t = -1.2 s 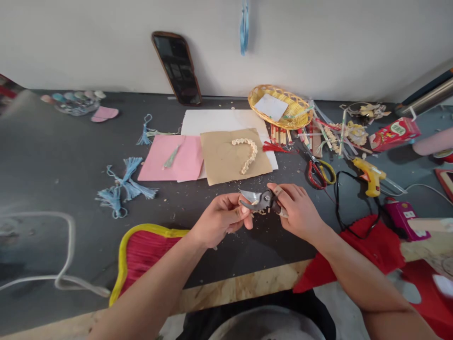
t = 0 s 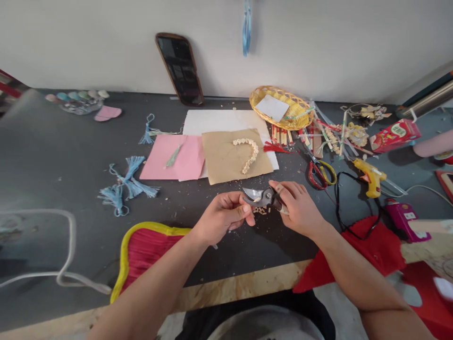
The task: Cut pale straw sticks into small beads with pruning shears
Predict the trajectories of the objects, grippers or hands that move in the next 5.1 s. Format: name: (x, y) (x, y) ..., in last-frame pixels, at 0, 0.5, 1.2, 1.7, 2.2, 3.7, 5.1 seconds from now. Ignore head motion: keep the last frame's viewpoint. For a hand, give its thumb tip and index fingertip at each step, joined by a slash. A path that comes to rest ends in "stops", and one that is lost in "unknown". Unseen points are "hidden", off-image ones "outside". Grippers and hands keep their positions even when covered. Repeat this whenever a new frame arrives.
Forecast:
pruning shears with red and black handles: (270, 198) (270, 202) (269, 204) (269, 202) (281, 194) (302, 190) (302, 190)
pale straw stick: (244, 208) (246, 212) (245, 216) (245, 215) (232, 204) (256, 214) (257, 211)
left hand: (256, 206)/(248, 213) (253, 212)/(251, 216) (252, 215)/(251, 222) (250, 212)/(249, 218) (233, 207)/(233, 212) (250, 217)/(257, 216) (251, 216)/(257, 218)
right hand: (280, 203)/(269, 183) (280, 206)/(267, 186) (281, 206)/(266, 186) (280, 204)/(266, 185) (285, 199)/(274, 179) (278, 205)/(268, 211) (263, 214)/(260, 216)

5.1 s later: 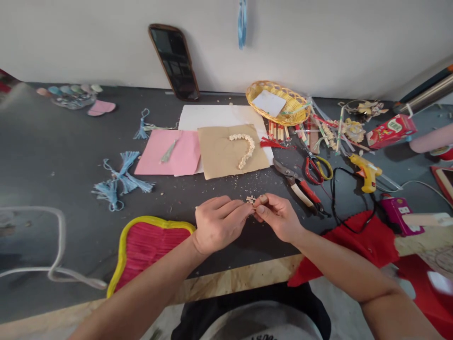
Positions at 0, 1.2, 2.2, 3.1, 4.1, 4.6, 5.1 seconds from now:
pale straw stick: (252, 205) (243, 196) (230, 201) (255, 208) stops
left hand: (246, 210)/(252, 212) (238, 198)/(246, 195) (237, 191)/(238, 191) (258, 211)/(260, 211) (258, 214)/(256, 220) stops
right hand: (257, 207)/(255, 210) (272, 190)/(262, 189) (267, 203)/(268, 202) (261, 208)/(262, 210) (259, 212)/(257, 211) stops

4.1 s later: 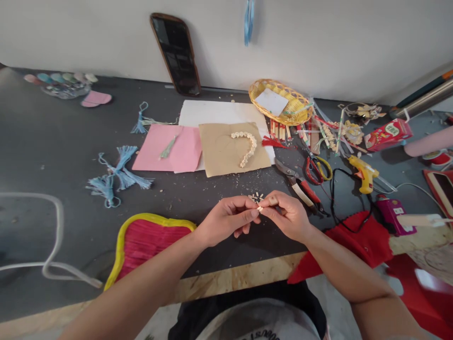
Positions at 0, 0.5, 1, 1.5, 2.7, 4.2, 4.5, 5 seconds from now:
left hand: (261, 212)/(258, 219) (260, 213)/(256, 220) (260, 213)/(256, 219) (260, 213)/(257, 219) (261, 214)/(259, 220) (256, 205)/(252, 213) stops
right hand: (262, 210)/(260, 209) (260, 212)/(258, 210) (261, 210)/(259, 210) (261, 210)/(259, 210) (262, 212)/(260, 212) (266, 196)/(262, 194) (264, 197)/(256, 195) (293, 188)/(296, 183)

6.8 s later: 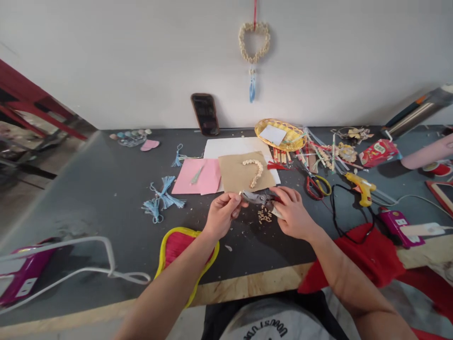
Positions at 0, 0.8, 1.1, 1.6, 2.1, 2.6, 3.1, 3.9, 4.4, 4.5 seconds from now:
pale straw stick: (239, 195) (244, 199) (245, 204) (245, 207) (246, 213) (246, 208) stops
left hand: (241, 196)/(240, 203) (248, 202)/(248, 211) (248, 204)/(250, 211) (249, 206)/(247, 216) (251, 210)/(249, 217) (249, 207)/(246, 211) (249, 208)/(243, 217) stops
right hand: (281, 217)/(271, 208) (280, 216)/(270, 209) (275, 213)/(270, 193) (277, 211)/(267, 195) (277, 213)/(266, 197) (277, 209)/(268, 193) (277, 211)/(266, 196) (278, 211)/(268, 197) (279, 209)/(270, 191) (279, 208)/(270, 193)

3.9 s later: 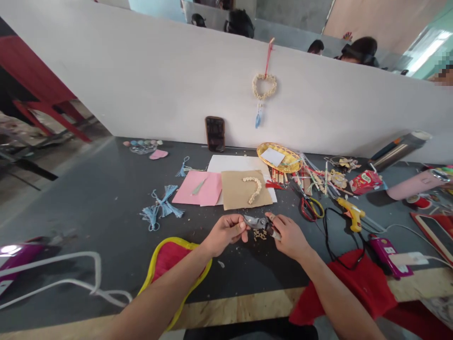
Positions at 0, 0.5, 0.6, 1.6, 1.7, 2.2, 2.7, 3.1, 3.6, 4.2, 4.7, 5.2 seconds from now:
pale straw stick: (246, 226) (244, 221) (246, 223) (246, 219) (245, 218) (245, 220) (246, 222) (245, 217) (246, 219) (244, 217) (245, 218) (246, 220)

